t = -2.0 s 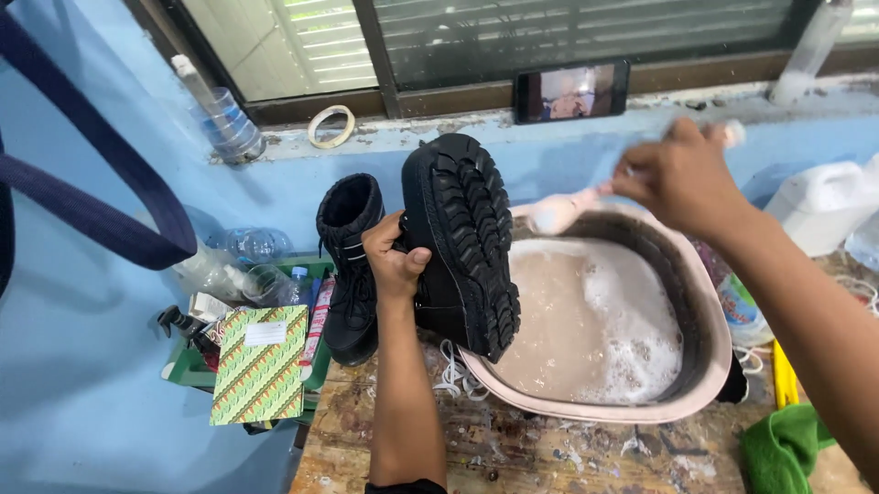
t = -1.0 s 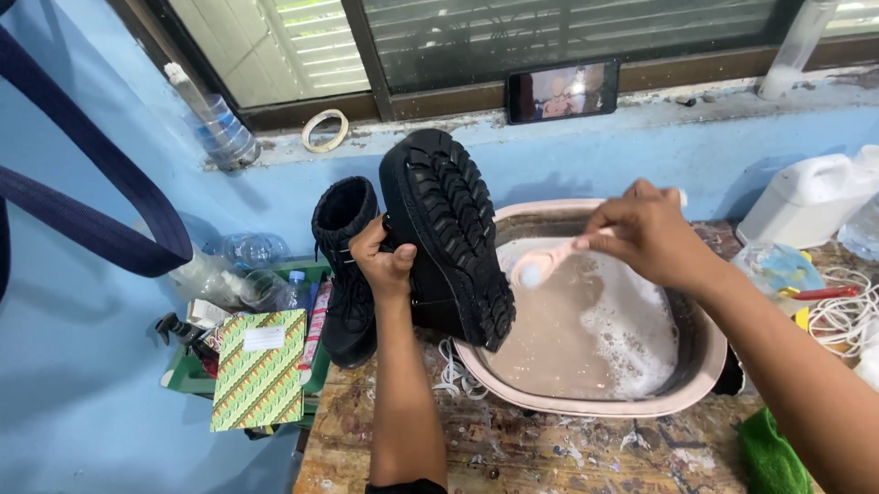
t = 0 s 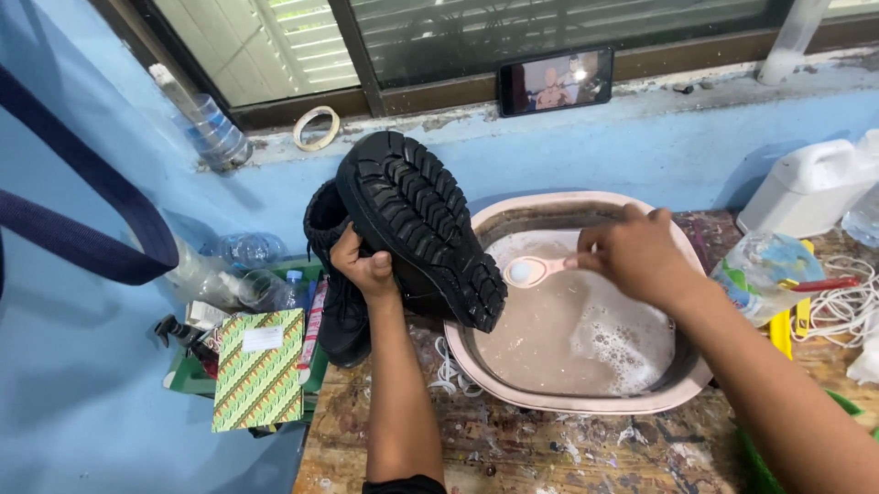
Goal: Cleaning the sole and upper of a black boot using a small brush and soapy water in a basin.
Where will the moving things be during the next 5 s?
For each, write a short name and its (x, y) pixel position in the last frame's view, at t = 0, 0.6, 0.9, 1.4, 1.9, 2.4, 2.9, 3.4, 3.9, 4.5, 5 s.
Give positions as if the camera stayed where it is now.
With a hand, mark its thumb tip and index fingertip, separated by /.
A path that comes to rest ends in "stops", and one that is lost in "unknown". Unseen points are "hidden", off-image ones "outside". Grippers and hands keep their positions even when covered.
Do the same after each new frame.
small pink brush: (563, 263) (578, 278) (557, 290) (524, 245) (544, 234) (548, 242) (554, 272) (614, 298) (577, 336) (614, 320) (638, 315)
left hand: (386, 251)/(383, 244) (371, 260)/(374, 239) (379, 250)/(380, 240) (379, 245)/(378, 242) (389, 250)/(382, 239) (390, 246)/(383, 229) (396, 231)/(386, 235) (403, 238)/(384, 241) (414, 229)/(399, 222) stops
right hand: (571, 262)/(588, 260) (590, 276)/(600, 269) (564, 280)/(574, 282) (530, 246)/(545, 242) (547, 236)/(562, 231) (561, 235)/(579, 234) (574, 266)/(575, 258) (636, 300)/(646, 284) (606, 334)/(606, 325) (627, 329)/(636, 318) (651, 322)/(661, 315)

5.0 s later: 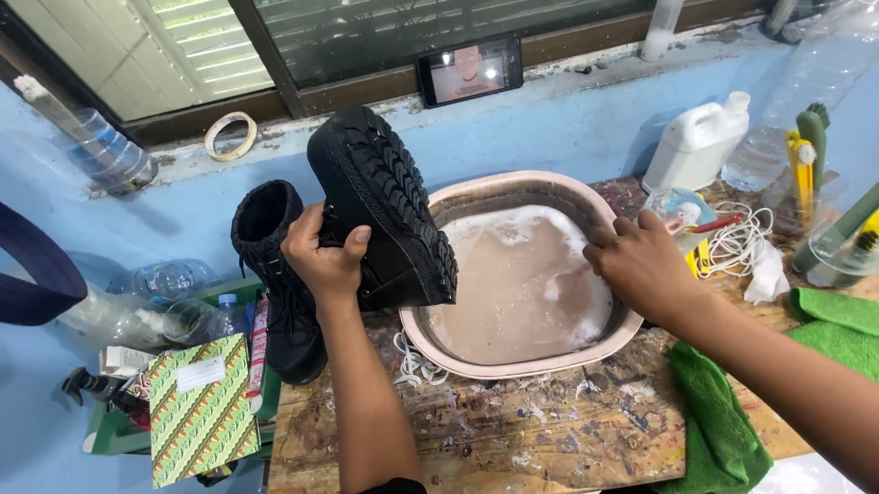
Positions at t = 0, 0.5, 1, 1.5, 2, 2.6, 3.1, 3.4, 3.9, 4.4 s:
small pink brush: (584, 273) (587, 290) (589, 301) (599, 297) (596, 313) (582, 311) (575, 259) (584, 279) (605, 283) (689, 276)
left hand: (365, 216)/(349, 212) (367, 217)/(349, 210) (366, 220)/(348, 211) (365, 219)/(349, 212) (363, 220)/(348, 217) (367, 217)/(348, 213) (364, 227)/(343, 231) (363, 226)/(346, 226) (368, 230)/(342, 221) (363, 230)/(337, 248)
right hand: (595, 278)/(603, 270) (598, 287)/(607, 282) (605, 287)/(613, 280) (618, 288)/(625, 287) (603, 305)/(614, 290) (600, 311)/(605, 296) (625, 268)/(636, 261) (639, 274)/(631, 277) (659, 292)/(660, 292) (755, 291)/(734, 295)

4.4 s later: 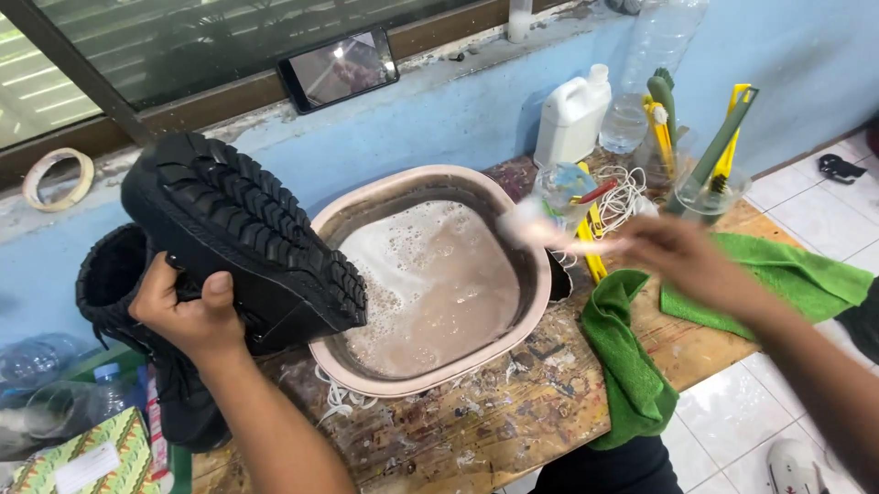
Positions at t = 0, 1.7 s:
left hand: (218, 274)/(200, 297) (231, 259)/(222, 269)

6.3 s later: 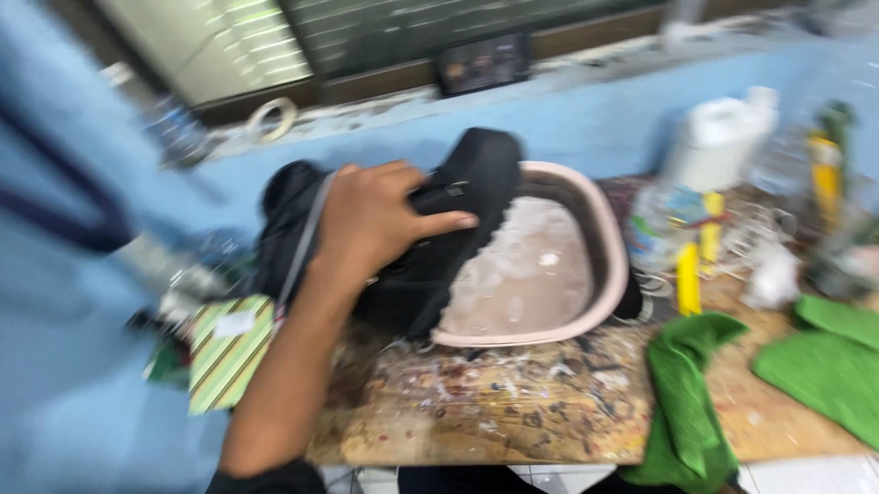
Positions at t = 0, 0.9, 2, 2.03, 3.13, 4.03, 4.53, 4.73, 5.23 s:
black boot: (433, 240) (423, 265) (426, 262) (426, 261) (432, 255) (436, 263) (445, 254) stops
small pink brush: hidden outside outside outside hidden (515, 255) (498, 286) (509, 261) (514, 232)
left hand: (471, 225)/(423, 195) (424, 212)/(380, 236) (419, 220)/(394, 241) (420, 220)/(393, 242) (432, 207)/(412, 230) (466, 210)/(440, 222) (473, 216)/(440, 217) (472, 216)/(441, 216) (458, 216)/(429, 232)

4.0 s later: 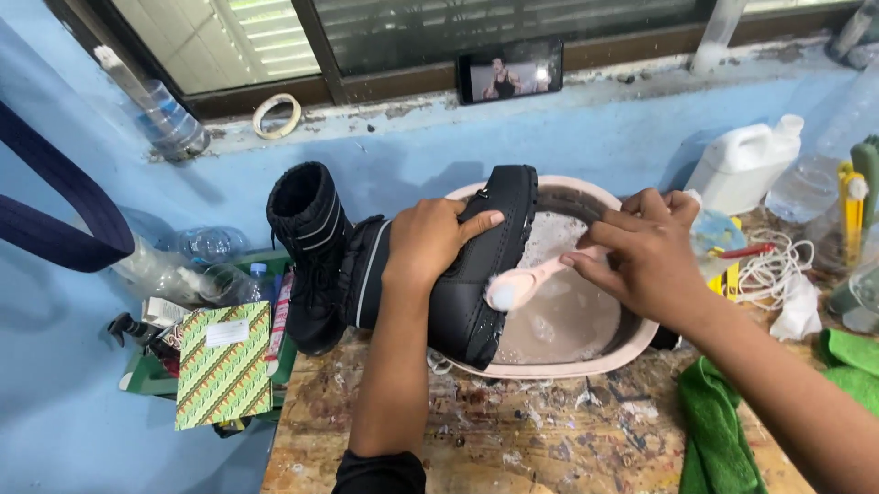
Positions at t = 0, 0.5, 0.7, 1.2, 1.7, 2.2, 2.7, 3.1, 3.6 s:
black boot: (464, 272) (474, 262) (477, 262) (473, 260) (469, 264) (470, 264) (478, 265) (473, 259) (462, 252)
small pink brush: (552, 266) (535, 299) (547, 272) (556, 242) (575, 168) (576, 170) (593, 139) (545, 241) (513, 311)
left hand: (503, 217)/(467, 227) (509, 223)/(467, 221) (508, 223)/(469, 221) (494, 223)/(457, 237) (494, 224)/(439, 244) (494, 226)/(444, 245) (502, 245)/(451, 245) (488, 234)/(447, 235) (478, 220)/(420, 230)
right hand: (575, 251)/(595, 249) (539, 276)/(570, 268) (556, 253)/(588, 249) (562, 224)/(599, 218) (580, 153)/(618, 149) (580, 155)/(610, 148) (593, 123)/(639, 104) (543, 217)/(589, 210) (511, 289)/(542, 284)

